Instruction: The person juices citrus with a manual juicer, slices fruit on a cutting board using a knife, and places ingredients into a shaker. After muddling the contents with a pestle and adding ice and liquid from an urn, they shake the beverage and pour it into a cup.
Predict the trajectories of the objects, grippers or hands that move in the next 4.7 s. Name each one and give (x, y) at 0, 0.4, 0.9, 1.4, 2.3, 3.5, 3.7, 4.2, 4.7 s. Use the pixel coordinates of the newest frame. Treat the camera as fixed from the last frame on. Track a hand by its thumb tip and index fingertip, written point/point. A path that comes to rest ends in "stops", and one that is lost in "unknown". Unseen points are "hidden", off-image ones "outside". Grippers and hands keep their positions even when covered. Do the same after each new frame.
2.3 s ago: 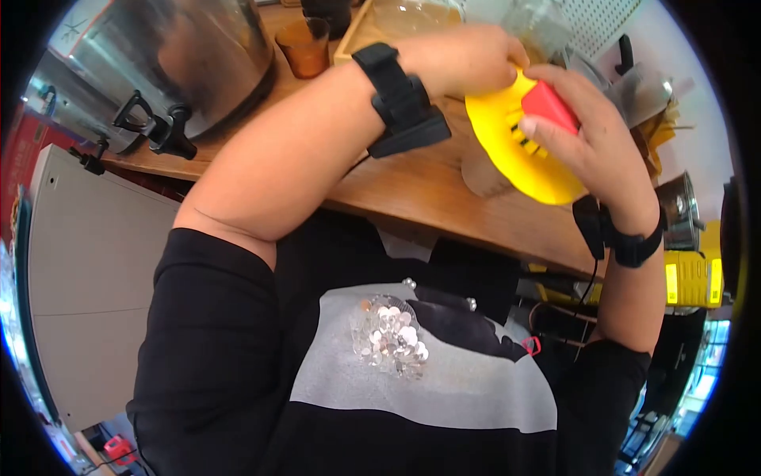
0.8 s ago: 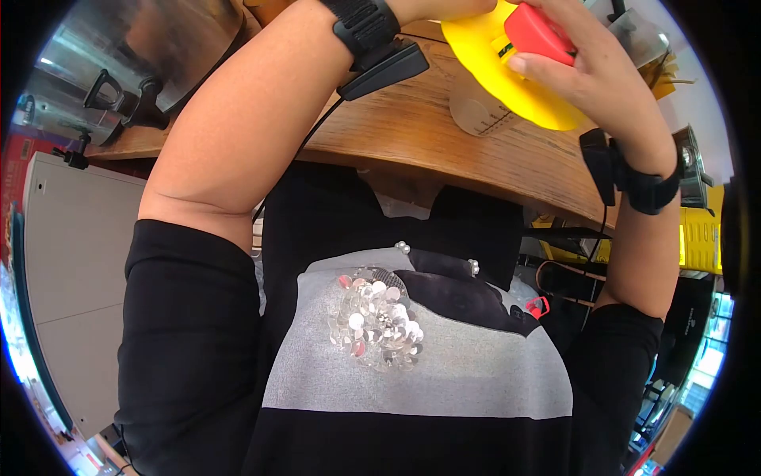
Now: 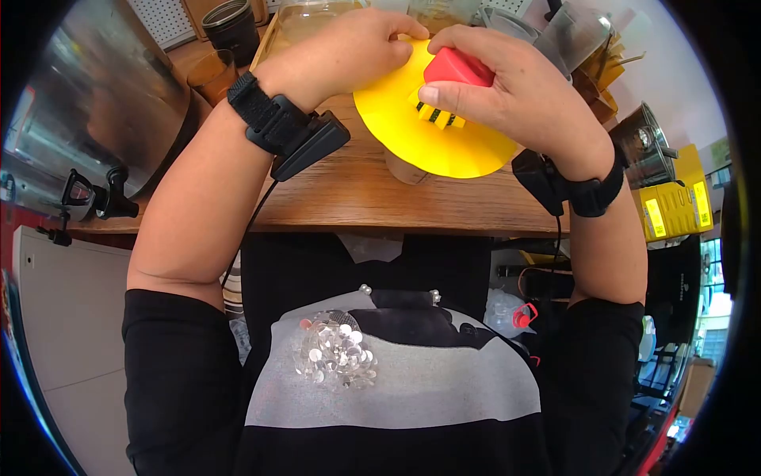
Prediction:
red juicer press cap: (460, 73) (449, 69) (445, 77) (454, 82) (458, 70) (456, 69) (454, 80) stops
left hand: (402, 46)/(412, 40) (411, 43)/(416, 38) stops
right hand: (433, 98)/(431, 47) (425, 98)/(416, 46) (432, 107)/(407, 51) (442, 110)/(417, 53) (434, 92)/(424, 39) (439, 94)/(422, 44) (441, 104)/(418, 55) stops

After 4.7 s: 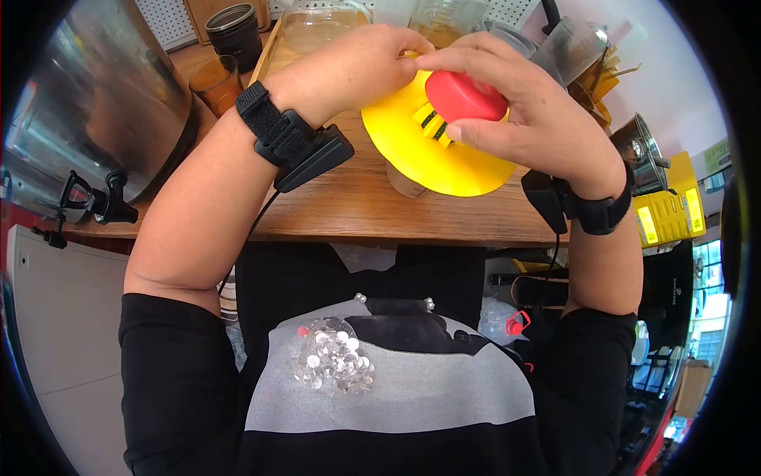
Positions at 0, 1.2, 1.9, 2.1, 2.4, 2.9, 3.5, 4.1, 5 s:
right hand: (453, 125)/(428, 73) (450, 124)/(433, 61) (446, 128)/(422, 73) (431, 106)/(428, 56) (454, 128)/(423, 73) (449, 121)/(431, 65) (445, 121)/(425, 54) (454, 123)/(433, 53) (428, 111)/(442, 64)

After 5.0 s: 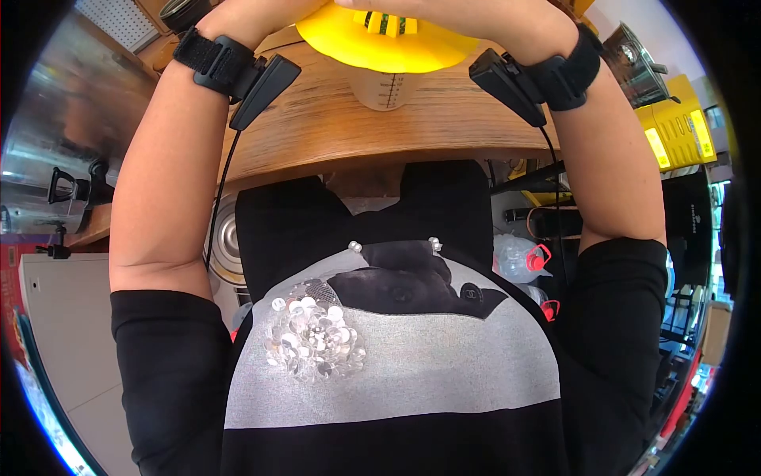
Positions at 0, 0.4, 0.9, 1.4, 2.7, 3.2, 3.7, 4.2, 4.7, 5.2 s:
right hand: (355, 3)/outside (372, 7)/outside (367, 6)/outside (382, 14)/outside (376, 30)/outside (382, 22)/outside (395, 23)/outside (391, 17)/outside (393, 15)/outside (383, 16)/outside

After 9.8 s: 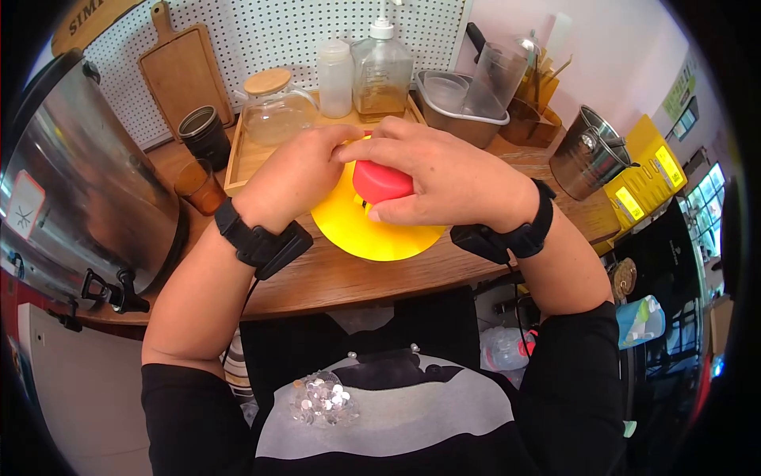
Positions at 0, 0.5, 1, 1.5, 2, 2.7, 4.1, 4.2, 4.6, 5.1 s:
right hand: (372, 211)/(350, 158) (374, 209)/(351, 158) (369, 199)/(355, 146) (363, 196)/(355, 151) (364, 203)/(356, 150) (367, 199)/(362, 147) (370, 211)/(354, 161) (364, 209)/(352, 160) (380, 201)/(354, 158) (372, 200)/(357, 155)

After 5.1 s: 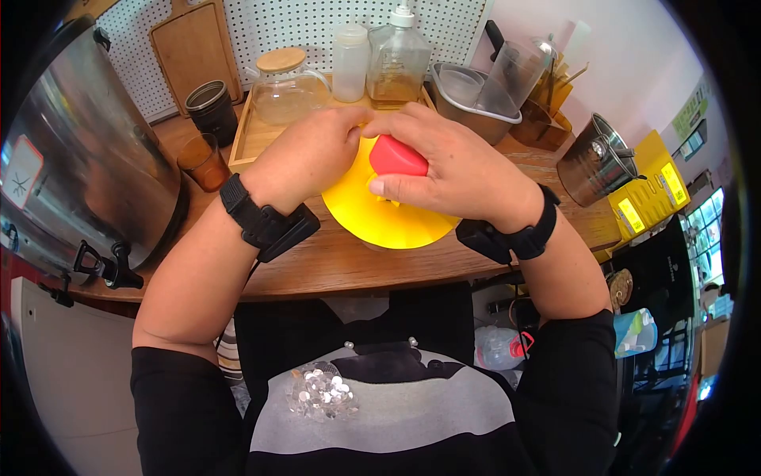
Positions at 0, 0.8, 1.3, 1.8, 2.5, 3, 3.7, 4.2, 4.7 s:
left hand: (359, 130)/(371, 121) (363, 144)/(380, 122) (357, 142)/(379, 119) (367, 142)/(378, 120) (363, 144)/(376, 133) (365, 144)/(376, 132) (359, 148)/(370, 133) (363, 143)/(375, 130) (366, 146)/(379, 134)
right hand: (386, 184)/(373, 137) (395, 195)/(363, 136) (411, 194)/(369, 146) (417, 203)/(373, 150) (403, 202)/(367, 129) (398, 195)/(367, 131) (397, 184)/(378, 128) (398, 205)/(370, 139) (414, 214)/(372, 151)

